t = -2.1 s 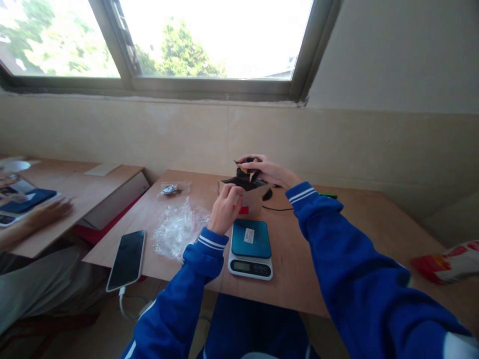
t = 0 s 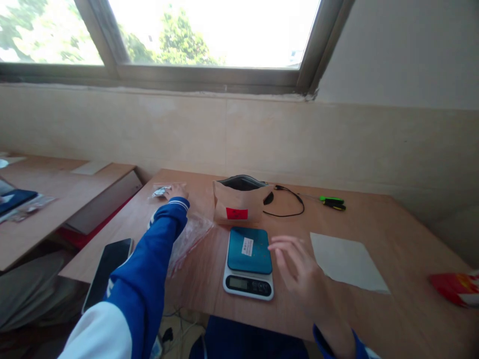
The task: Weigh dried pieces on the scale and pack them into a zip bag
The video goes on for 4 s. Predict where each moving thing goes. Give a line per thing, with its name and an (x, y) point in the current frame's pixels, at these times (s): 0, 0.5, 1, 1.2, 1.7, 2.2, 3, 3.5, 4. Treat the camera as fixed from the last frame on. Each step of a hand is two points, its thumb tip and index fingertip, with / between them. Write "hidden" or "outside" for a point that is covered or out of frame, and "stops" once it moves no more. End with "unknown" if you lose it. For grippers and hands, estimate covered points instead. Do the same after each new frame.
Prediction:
clear zip bag with red seal: (162, 192) (165, 184) (208, 241) (261, 310) (298, 333) (281, 309) (283, 309) (280, 308) (289, 323)
handful of dried peel pieces: (160, 191) (176, 214) (215, 268) (252, 319) hidden hidden hidden hidden hidden
left hand: (185, 191)/(183, 187) (175, 169)/(180, 176) unknown
right hand: (278, 252)/(269, 253) (289, 288)/(278, 288) (288, 276)/(276, 261) (274, 301)/(269, 293) (298, 317)/(289, 324) (277, 325)/(277, 305) (284, 314)/(278, 302) (287, 318)/(283, 329) (294, 323)/(285, 327)

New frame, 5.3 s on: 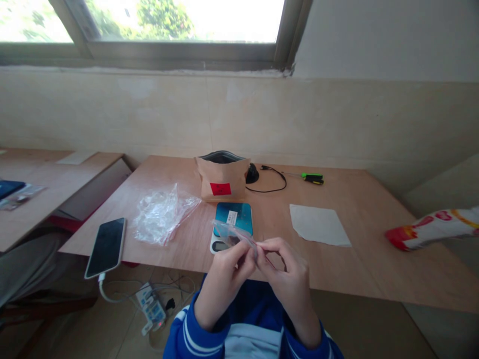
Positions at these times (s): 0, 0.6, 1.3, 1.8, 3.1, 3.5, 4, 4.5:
clear zip bag with red seal: (242, 242) (257, 241) (243, 232) (244, 222) (241, 218) (243, 218) (235, 215) (203, 218)
handful of dried peel pieces: hidden (260, 250) (238, 239) (246, 226) (246, 223) (249, 226) (250, 227) hidden
left hand: (251, 255)/(246, 270) (237, 238)/(245, 227) (227, 228)/(233, 228) (232, 206)/(240, 207) (226, 216)/(229, 212) (230, 220)/(234, 216) (219, 216)/(221, 213) (185, 222)/(186, 218)
right hand: (265, 245)/(265, 249) (284, 224)/(292, 224) (262, 229)/(256, 223) (252, 219)/(248, 214) (255, 218)/(249, 214) (256, 215)/(248, 214) (255, 214)/(250, 215) unknown

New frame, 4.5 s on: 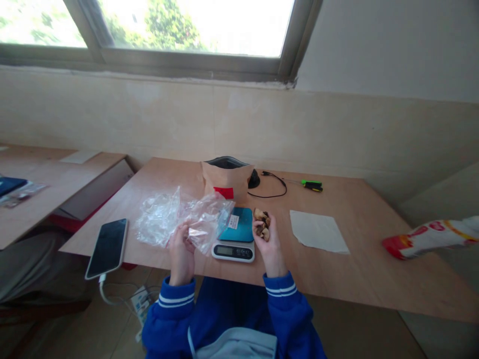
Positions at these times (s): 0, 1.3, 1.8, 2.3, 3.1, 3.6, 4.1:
clear zip bag with red seal: (207, 221) (170, 211) stops
left hand: (190, 224)/(190, 221) (225, 175)/(230, 171) (226, 175)/(231, 171) (227, 175)/(231, 170) (206, 199)/(207, 194) (203, 233)/(206, 233) (203, 228)/(204, 226)

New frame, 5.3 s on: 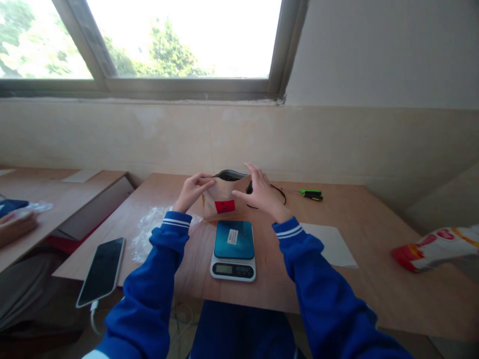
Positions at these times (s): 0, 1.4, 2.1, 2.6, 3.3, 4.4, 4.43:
left hand: (215, 182)/(213, 178) (207, 174)/(209, 182) (198, 202)/(197, 200) (194, 243)/(198, 242) (201, 216)/(207, 213) (221, 216)/(230, 210) (220, 214)/(230, 208)
right hand: (234, 192)/(241, 168) (238, 175)/(245, 183) (256, 196)/(256, 195) (270, 242)/(269, 246) (266, 245)/(263, 249) (227, 178)/(224, 179) (227, 178)/(223, 180)

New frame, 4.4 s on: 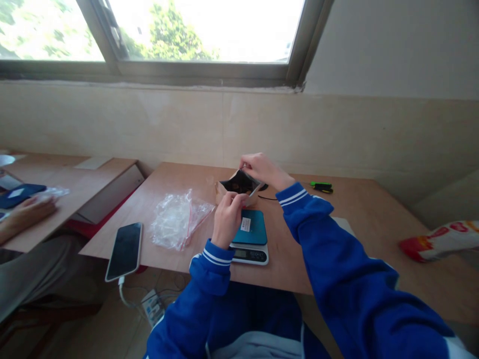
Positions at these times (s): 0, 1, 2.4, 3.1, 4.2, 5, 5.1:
small bunch of dark dried peels: hidden hidden hidden (233, 171) (248, 217) (251, 219) (246, 221)
left hand: (239, 202)/(248, 197) (209, 234)/(214, 232) (211, 235)/(216, 236) (211, 235)/(216, 236) (216, 229)/(221, 228) stops

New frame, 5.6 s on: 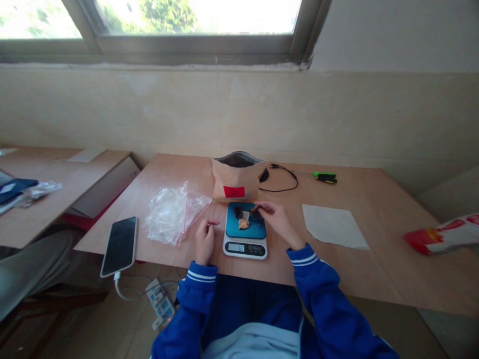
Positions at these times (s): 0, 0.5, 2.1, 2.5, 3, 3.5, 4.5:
dried peel piece: hidden hidden hidden hidden (255, 190) (232, 228) (234, 229)
dried peel piece: hidden hidden hidden hidden (268, 195) (268, 212) (268, 234)
left hand: (212, 225)/(217, 225) (212, 226)/(218, 226) (212, 225)/(219, 226) (213, 225)/(220, 226) (213, 225)/(219, 225) (228, 227)/(229, 228) (219, 222)/(222, 230)
right hand: (258, 209)/(253, 205) (264, 197)/(259, 193) (220, 173)/(219, 174) (235, 168)/(230, 172) (260, 183)/(253, 180) (233, 223)/(228, 224) (268, 229)/(268, 226)

